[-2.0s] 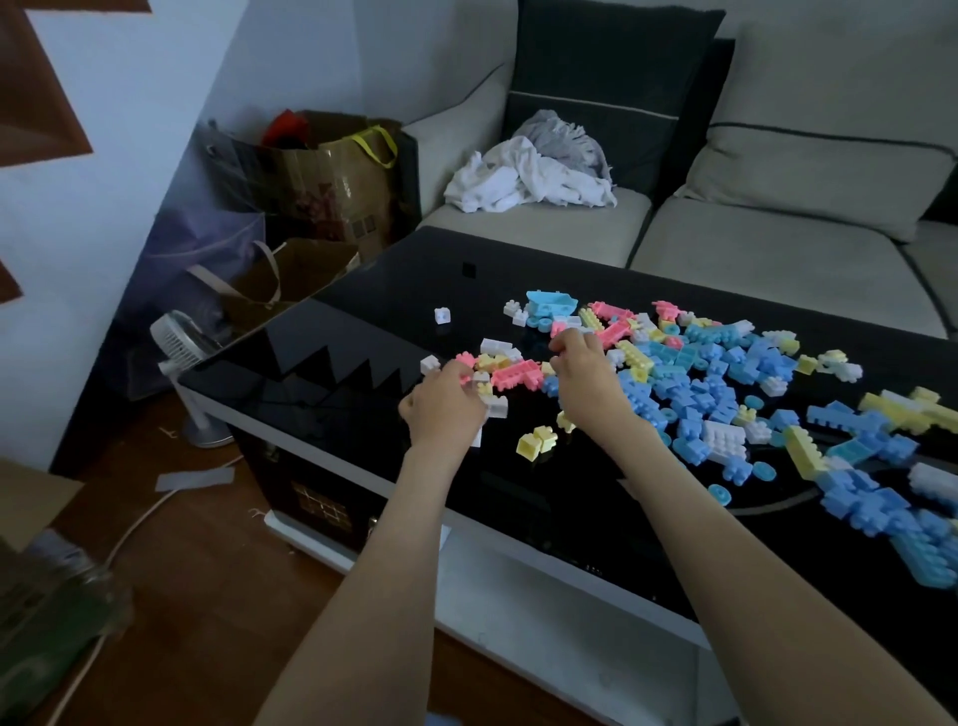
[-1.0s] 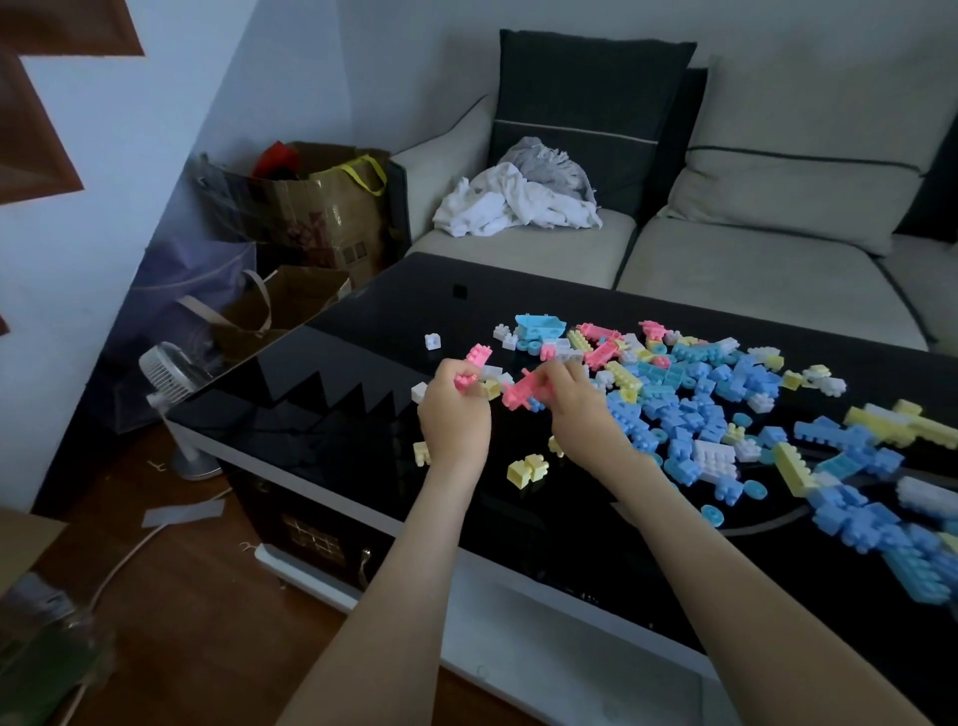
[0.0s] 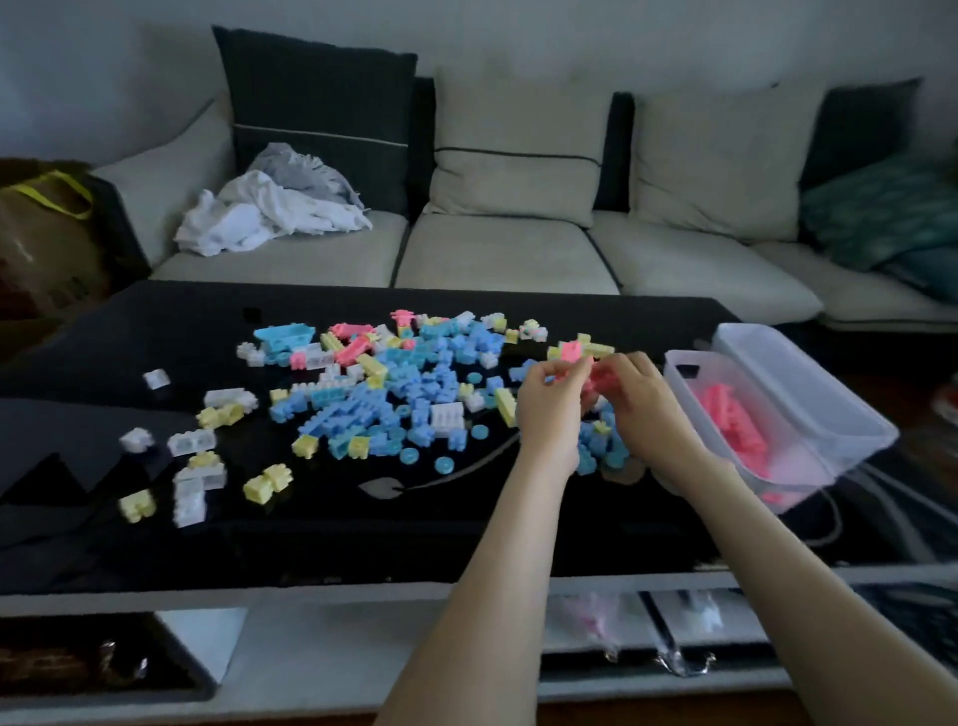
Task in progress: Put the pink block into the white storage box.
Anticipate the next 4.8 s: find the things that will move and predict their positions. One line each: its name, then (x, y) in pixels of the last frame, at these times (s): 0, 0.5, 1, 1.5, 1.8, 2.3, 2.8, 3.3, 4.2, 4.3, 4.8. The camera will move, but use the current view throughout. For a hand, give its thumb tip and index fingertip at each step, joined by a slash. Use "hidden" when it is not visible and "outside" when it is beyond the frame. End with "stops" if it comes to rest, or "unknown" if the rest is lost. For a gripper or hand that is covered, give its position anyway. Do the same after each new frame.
small pink block: (570, 353) (703, 367) hidden hidden hidden hidden hidden hidden hidden hidden hidden
long pink block: (602, 382) (776, 408) hidden hidden hidden hidden hidden hidden hidden hidden hidden
left hand: (588, 359)/(578, 373) (715, 380)/(707, 386) (762, 424)/(752, 396) (739, 414)/(740, 431) (730, 423)/(734, 428) (725, 411)/(720, 412) (703, 417)/(720, 428) (696, 389)/(689, 367) (397, 346)/(399, 347) (346, 337)/(352, 334) (301, 356)/(310, 356)
right hand: (617, 389)/(597, 378) (760, 404)/(744, 393) (771, 420)/(753, 378) (723, 441)/(728, 390) (718, 435)/(736, 445) (745, 423)/(726, 426) (752, 419)/(743, 421) (745, 416)/(717, 401) (422, 358)/(413, 343) (399, 347)/(387, 329) (361, 345)/(358, 345)

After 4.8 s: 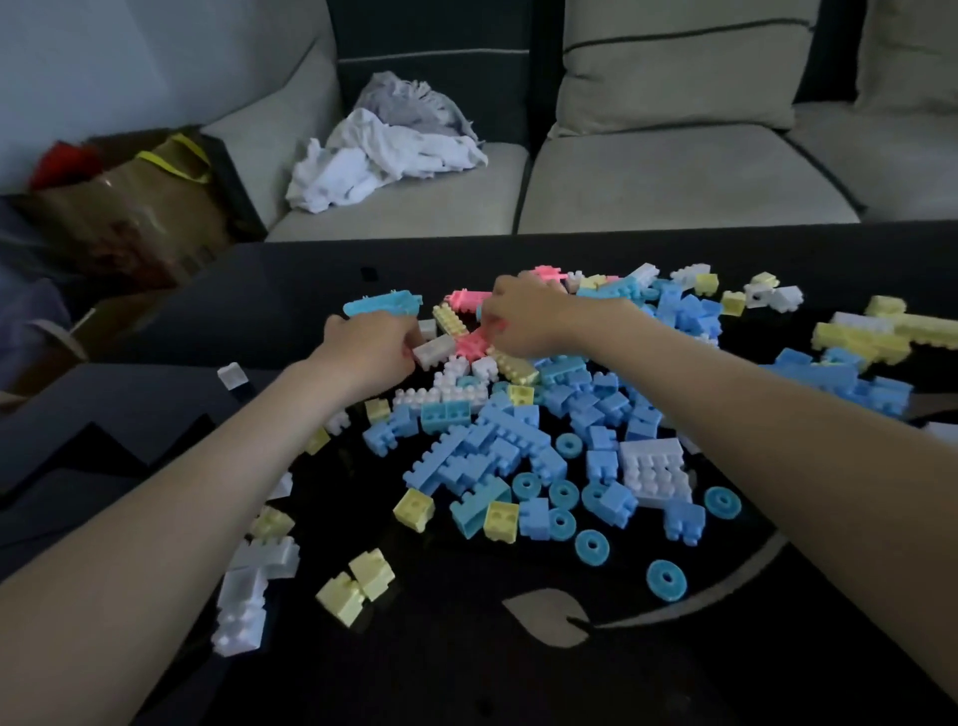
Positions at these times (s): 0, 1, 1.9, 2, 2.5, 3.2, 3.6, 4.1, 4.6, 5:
long pink block: (476, 343) (489, 313) (620, 264) (722, 248) hidden outside hidden hidden hidden hidden
pink block cluster: (469, 301) hidden (529, 275) (582, 276) outside hidden hidden hidden hidden hidden
left hand: (404, 344)/(417, 341) (465, 315)/(467, 311) (520, 280)/(496, 272) (583, 278)/(549, 275) outside outside outside (527, 295)/(552, 258) (569, 298)/(578, 296) (597, 304)/(579, 321)
right hand: (489, 326)/(482, 325) (494, 328)/(488, 316) (610, 263)/(623, 270) (706, 254)/(731, 256) outside outside outside (699, 267)/(669, 252) (616, 281)/(591, 274) (624, 341)/(610, 309)

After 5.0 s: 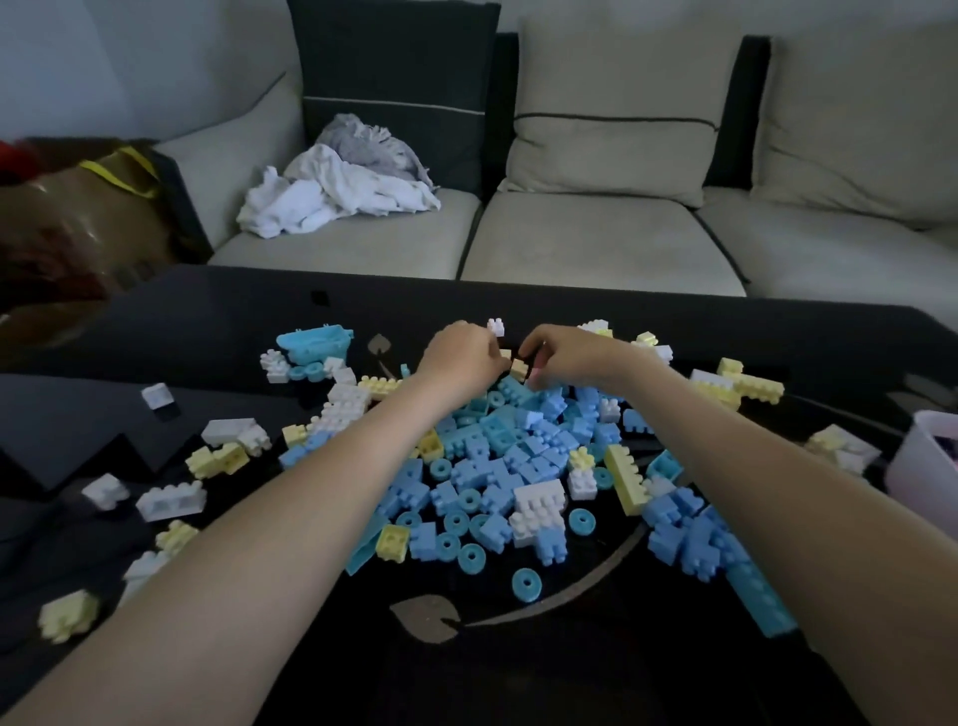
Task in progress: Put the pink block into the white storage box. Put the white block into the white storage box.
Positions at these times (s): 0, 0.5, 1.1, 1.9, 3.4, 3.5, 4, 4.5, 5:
pink figure block: hidden hidden (683, 422) outside hidden hidden hidden hidden hidden
white storage box of pink blocks: (928, 467) (928, 467) (928, 467) (928, 467) (654, 525) (556, 526) outside outside outside
long yellow block: (516, 365) (630, 386) (710, 496) stops
left hand: (505, 350)/(491, 362) (631, 343)/(633, 347) (701, 435)/(696, 405) outside (566, 494)/(556, 569) (467, 497)/(459, 563) outside outside (178, 461)/(205, 434)
right hand: (526, 383)/(519, 354) (699, 378)/(681, 352) (772, 517)/(713, 486) outside (754, 568)/(712, 524) (653, 603)/(603, 581) (84, 555)/(55, 544) outside (217, 507)/(205, 488)

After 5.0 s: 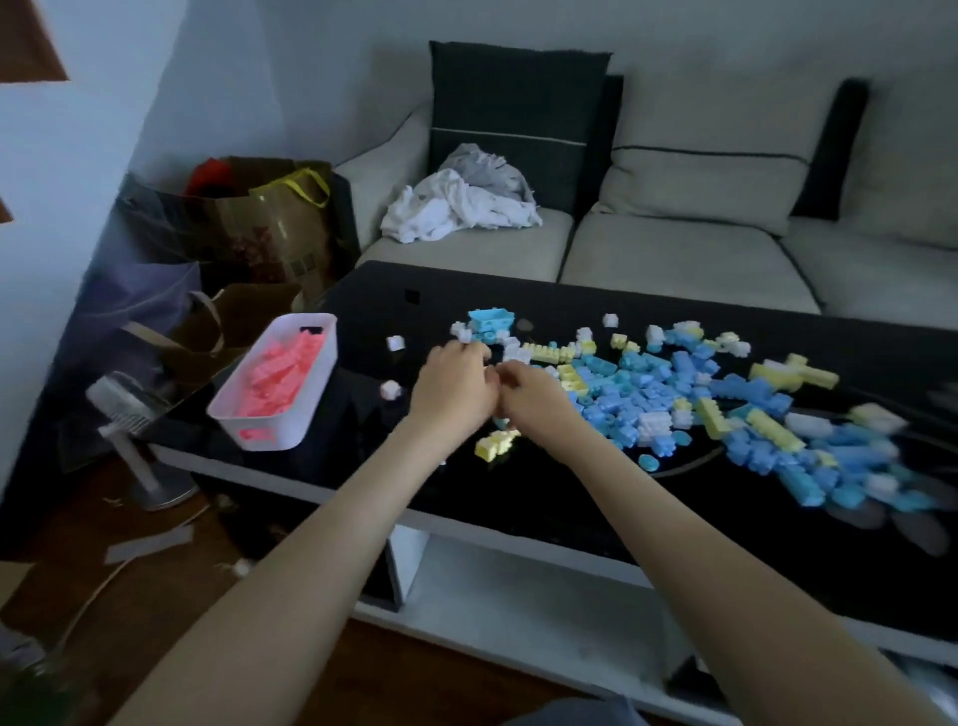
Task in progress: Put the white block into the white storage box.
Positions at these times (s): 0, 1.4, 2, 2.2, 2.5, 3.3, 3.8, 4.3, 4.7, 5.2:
white rectangular block: (808, 425) (808, 425) (808, 425) (808, 425) hidden hidden hidden outside outside (940, 425)
long blue block: hidden (867, 436) (867, 436) hidden hidden hidden hidden outside outside outside
left hand: (486, 360)/(485, 352) outside outside (913, 461)/(917, 446) (812, 440)/(839, 429) (810, 430)/(815, 435) (819, 425)/(813, 412) outside outside (908, 402)/(928, 404)
right hand: (502, 385)/(485, 380) outside outside outside outside outside outside outside outside outside

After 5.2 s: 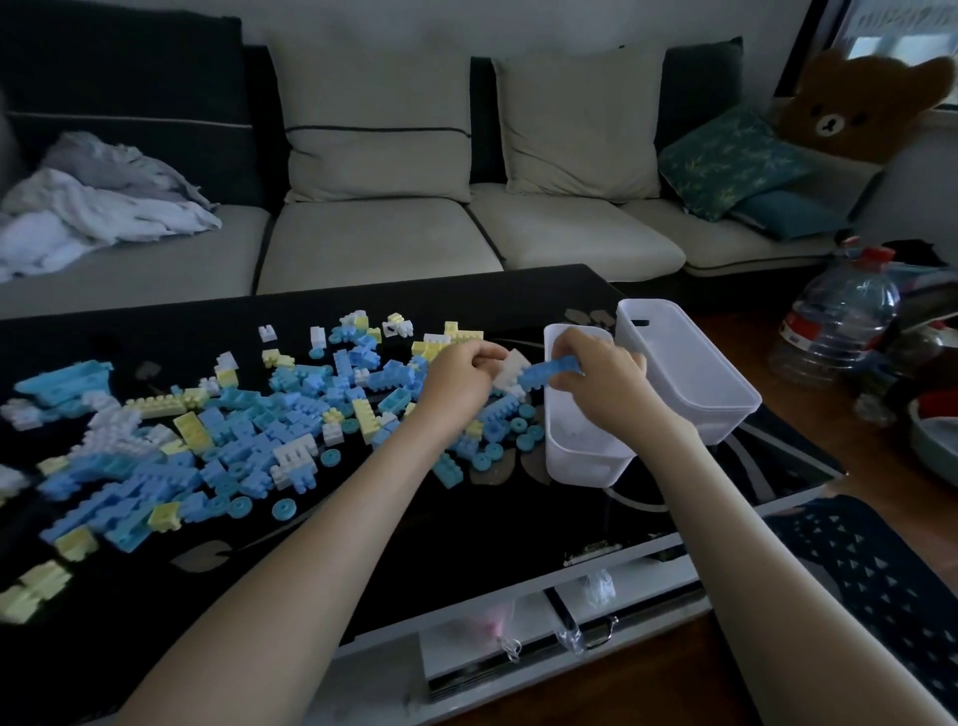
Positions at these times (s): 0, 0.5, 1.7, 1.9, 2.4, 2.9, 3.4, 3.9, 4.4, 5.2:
white rectangular block: (509, 371) (413, 378) (593, 433) (593, 433) hidden hidden hidden hidden hidden hidden
long blue block: (548, 371) (448, 407) hidden hidden hidden hidden hidden hidden hidden hidden
small white block: (515, 362) (515, 362) (515, 362) (515, 362) (515, 365) (513, 359) (509, 356) (497, 348) (485, 340) (601, 369)
small white block: hidden hidden hidden hidden (498, 398) (446, 383) (435, 380) (436, 358) (454, 362) (584, 384)
left hand: (491, 355)/(507, 351) (393, 376)/(407, 369) (524, 384)/(523, 365) (529, 393)/(526, 392) (500, 370)/(495, 382) (452, 358)/(437, 392) (453, 371)/(447, 383) (453, 352)/(448, 355) (465, 353)/(467, 357) (596, 377)/(587, 368)
right hand: (555, 366)/(555, 355) (453, 405)/(454, 367) (578, 391)/(567, 369) (575, 391)/(565, 374) (526, 358)/(506, 348) (494, 394)/(488, 389) (496, 388)/(498, 383) (507, 369)/(515, 338) (495, 346)/(496, 348) (601, 376)/(593, 345)

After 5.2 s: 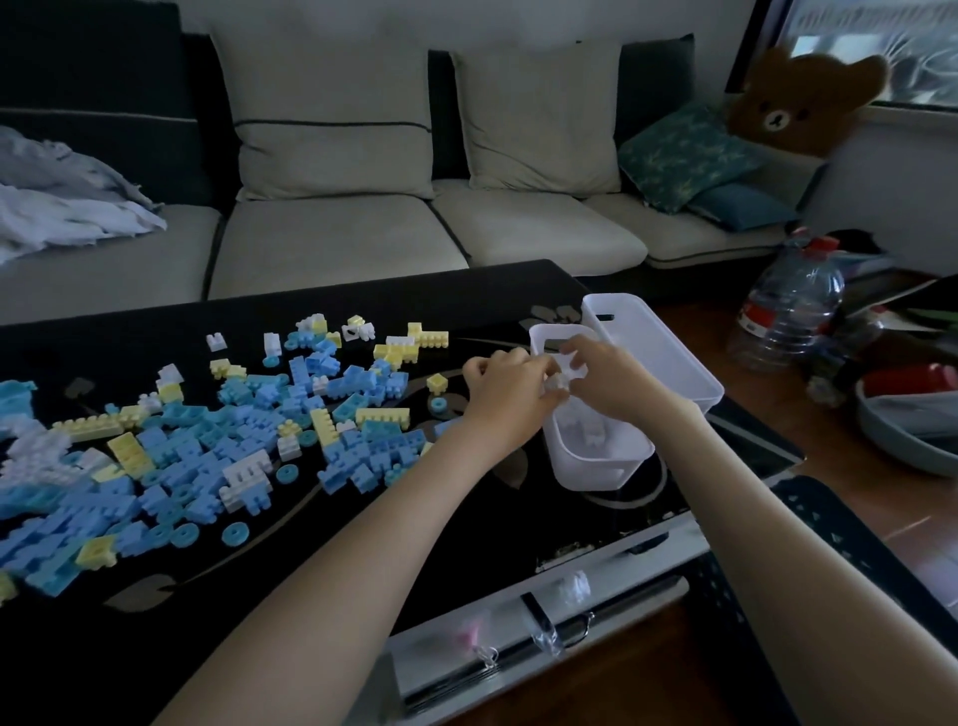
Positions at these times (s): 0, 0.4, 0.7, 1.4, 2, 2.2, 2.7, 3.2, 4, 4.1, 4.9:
white rectangular block: (400, 341) (400, 341) (400, 341) (404, 359) (409, 377) (371, 376) (325, 423) (341, 395) (356, 415) (363, 411) (602, 427)
wide white studded block: (245, 476) (245, 476) (245, 476) (245, 476) (245, 476) (247, 477) (252, 480) (270, 466) hidden hidden hidden
left hand: (563, 376)/(554, 367) (489, 372)/(488, 352) (353, 363)/(354, 356) (280, 419)/(295, 413) (252, 433)/(286, 421) (238, 445)/(279, 435) (225, 454)/(246, 448) (274, 469)/(253, 468) (296, 488)/(277, 465) (293, 487)/(280, 483) (542, 358)/(537, 353)
right hand: (569, 374)/(560, 343) (518, 341)/(500, 316) (430, 359)/(409, 340) (406, 361)/(394, 359) (408, 372)/(419, 362) (364, 390)/(370, 357) (313, 438)/(323, 412) (342, 401)/(334, 370) (341, 430)/(342, 395) (347, 426)/(348, 391) (583, 397)/(581, 341)

